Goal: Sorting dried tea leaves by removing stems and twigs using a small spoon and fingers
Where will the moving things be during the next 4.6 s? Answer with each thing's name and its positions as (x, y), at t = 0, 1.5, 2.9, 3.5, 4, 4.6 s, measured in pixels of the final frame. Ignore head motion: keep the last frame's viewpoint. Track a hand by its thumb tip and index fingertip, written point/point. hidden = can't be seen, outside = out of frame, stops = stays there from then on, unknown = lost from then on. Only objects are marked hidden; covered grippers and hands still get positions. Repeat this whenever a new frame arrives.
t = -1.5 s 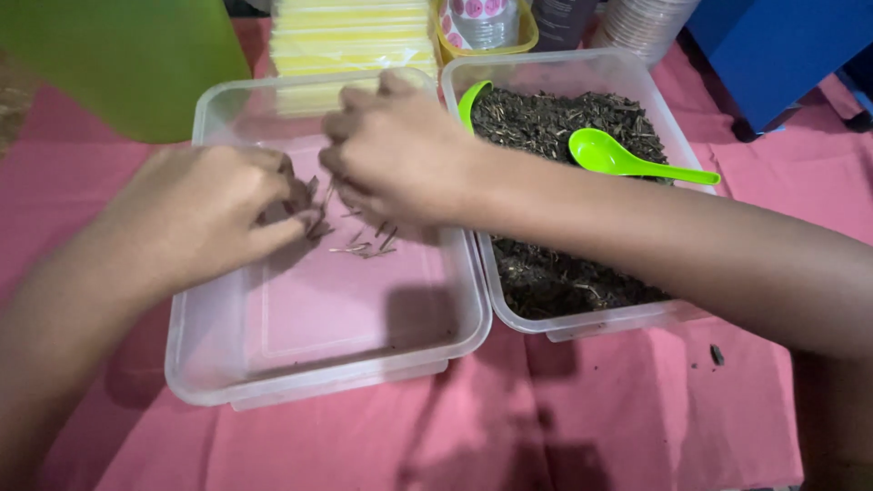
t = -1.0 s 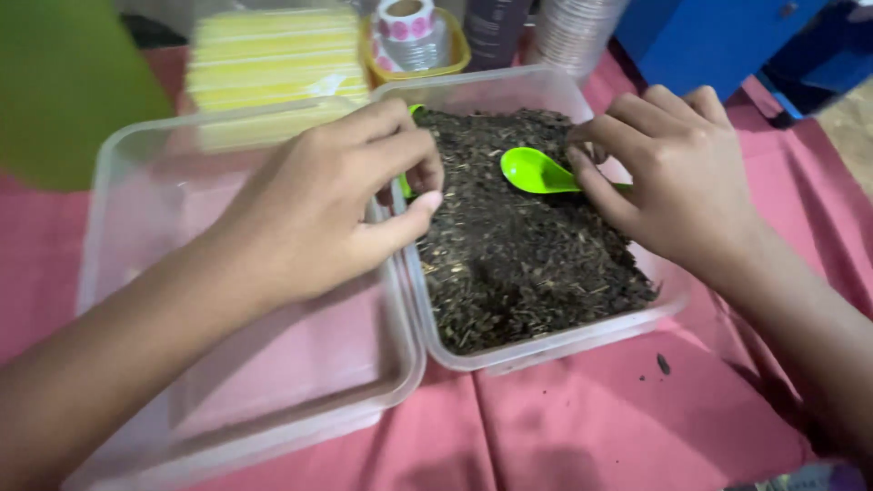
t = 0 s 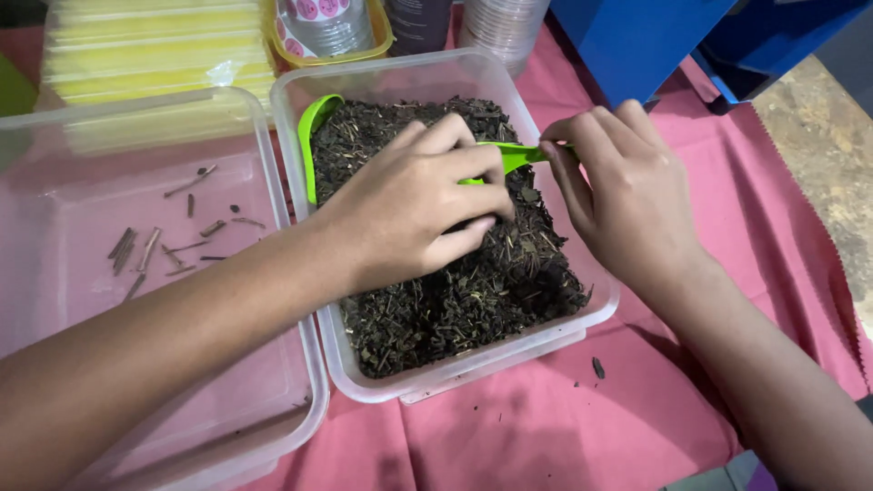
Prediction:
green plastic spoon: (518, 155) (522, 172) (548, 167) (485, 204) (547, 220) (492, 112)
small brown tea stem: hidden hidden (462, 101) (433, 99) (431, 94) (411, 77)
left hand: (492, 222)/(504, 213) (495, 218)/(498, 204) (456, 106)/(466, 98) (423, 103)/(436, 101) (417, 102)/(427, 97) (403, 95)/(412, 81)
right hand: (546, 143)/(557, 151) (536, 170)/(541, 167) (541, 155)/(575, 183) (520, 215)/(502, 193) (571, 200)/(556, 200) (505, 97)/(503, 102)

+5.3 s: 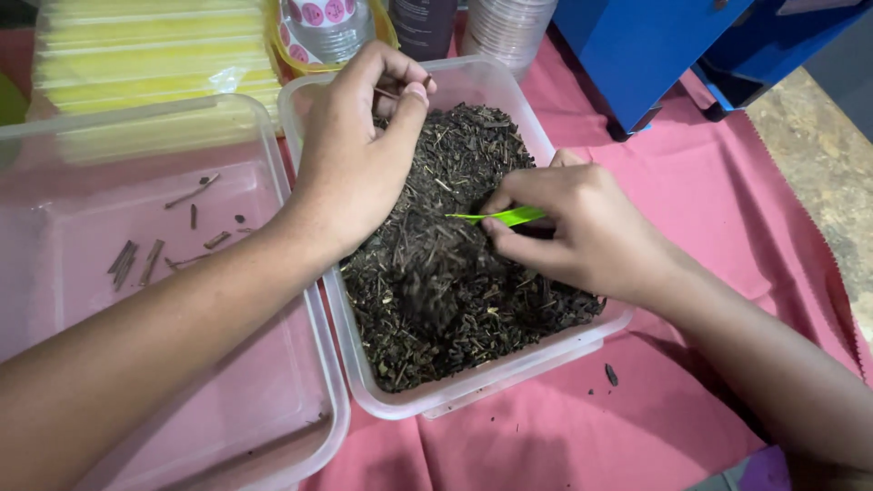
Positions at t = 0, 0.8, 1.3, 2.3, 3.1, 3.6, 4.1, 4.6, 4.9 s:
green plastic spoon: (510, 215) (490, 244) (485, 224) (485, 229) (502, 252) (501, 259) (475, 246) (464, 292) (476, 214)
right hand: (485, 224)/(488, 223) (519, 236)/(495, 224) (528, 209)/(504, 200) (499, 235)/(534, 227) (514, 256)/(544, 255) (529, 265)/(537, 259) (489, 257)/(522, 254) (487, 300)/(482, 290) (495, 230)/(511, 219)

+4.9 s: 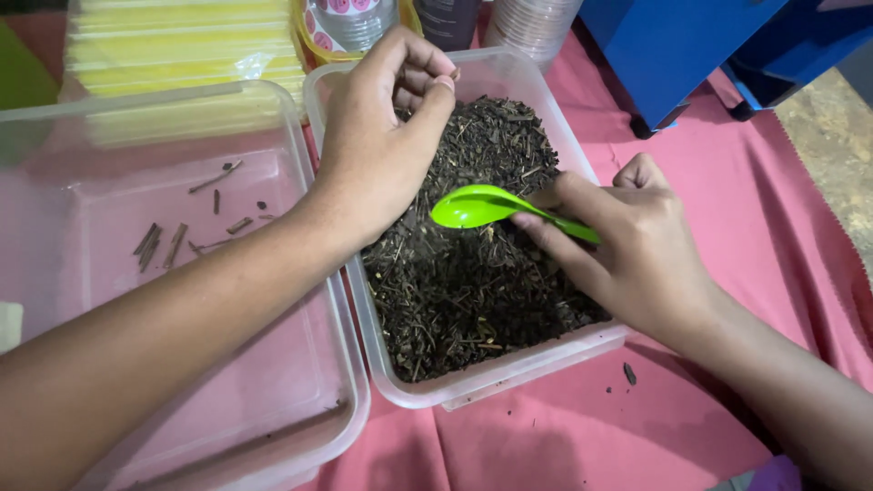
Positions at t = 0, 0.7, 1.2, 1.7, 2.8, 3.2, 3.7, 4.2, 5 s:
green plastic spoon: (502, 206) (555, 90) (538, 133) (535, 130) (523, 87) (496, 115) (528, 92) (518, 130) (472, 132)
right hand: (520, 223)/(537, 212) (574, 131)/(577, 99) (557, 144)/(551, 135) (577, 149)/(555, 136) (544, 119)/(535, 83) (532, 138)/(481, 104) (558, 117)/(529, 87) (554, 148)/(522, 136) (508, 148)/(462, 110)

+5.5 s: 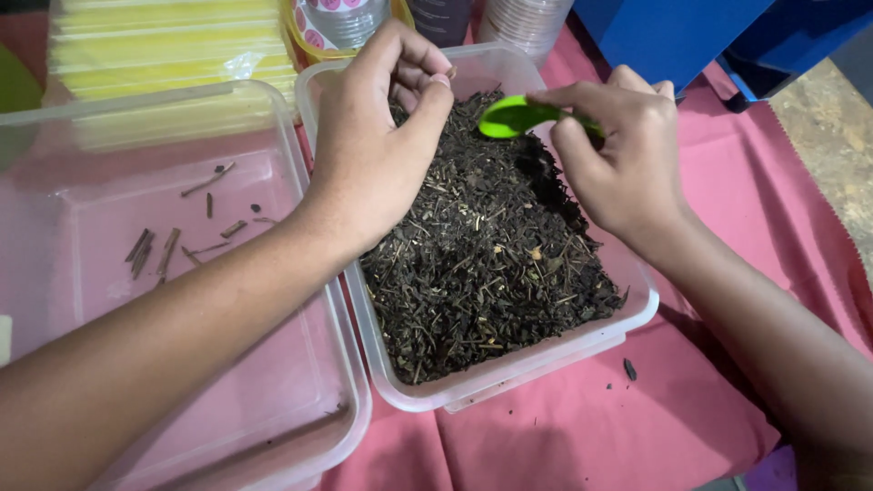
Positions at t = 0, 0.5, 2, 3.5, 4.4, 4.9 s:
green plastic spoon: (535, 112) (527, 140) (526, 179) (512, 191) (510, 147) (510, 225)
right hand: (570, 116)/(532, 97) (569, 125)/(517, 128) (608, 182)/(545, 198) (538, 183)/(530, 175) (531, 144)/(542, 149) (513, 225)/(534, 219)

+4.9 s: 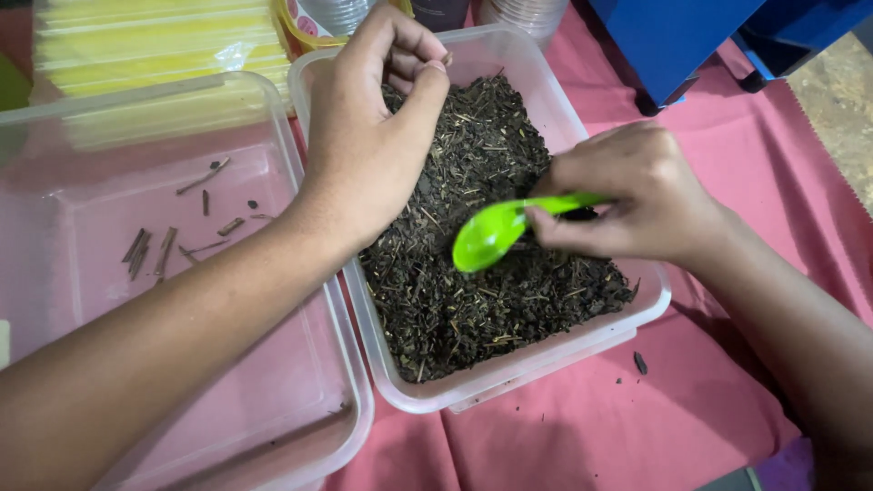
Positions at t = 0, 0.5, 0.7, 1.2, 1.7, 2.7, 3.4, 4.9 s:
green plastic spoon: (516, 218) (529, 130) (532, 129) (522, 180) (562, 237) (556, 247) (551, 121) (490, 205)
small brown tea stem: (446, 60) (447, 60) (447, 60) (448, 60) (449, 60) (451, 62) (450, 63) (427, 51)
left hand: (429, 70)/(441, 64) (430, 72)/(439, 66) (430, 72)/(439, 66) (432, 74)/(440, 68) (432, 72)/(440, 68) (433, 73)/(442, 70) (433, 77)/(442, 68) (417, 57)/(424, 56)
right hand: (518, 219)/(541, 212) (549, 128)/(567, 134) (562, 115)/(564, 142) (539, 165)/(554, 180) (568, 225)/(568, 233) (560, 235)/(565, 232) (578, 99)/(583, 103) (515, 201)/(507, 189)

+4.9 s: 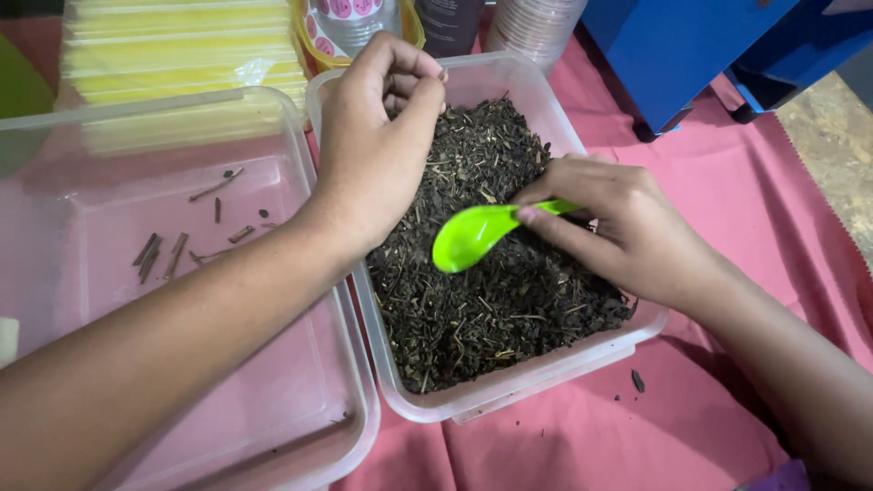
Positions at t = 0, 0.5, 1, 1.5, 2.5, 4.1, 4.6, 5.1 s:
green plastic spoon: (496, 222) (508, 186) (476, 299) (500, 179) (516, 186) (531, 204) (531, 204) (512, 189)
small brown tea stem: (442, 76) (446, 77) (445, 76) (447, 78) (428, 65) stops
left hand: (433, 81)/(440, 81) (434, 85)/(441, 82) (436, 82)/(443, 82) (434, 89)/(444, 85) (420, 76)/(426, 72) (418, 67)/(424, 63) (420, 78)/(425, 73) (422, 81)/(426, 75)
right hand: (521, 219)/(513, 208) (531, 202)/(532, 178) (510, 305)/(478, 277) (520, 190)/(518, 181) (545, 192)/(533, 178) outside/(807, 444) (550, 217)/(575, 179) (549, 197)/(556, 177)

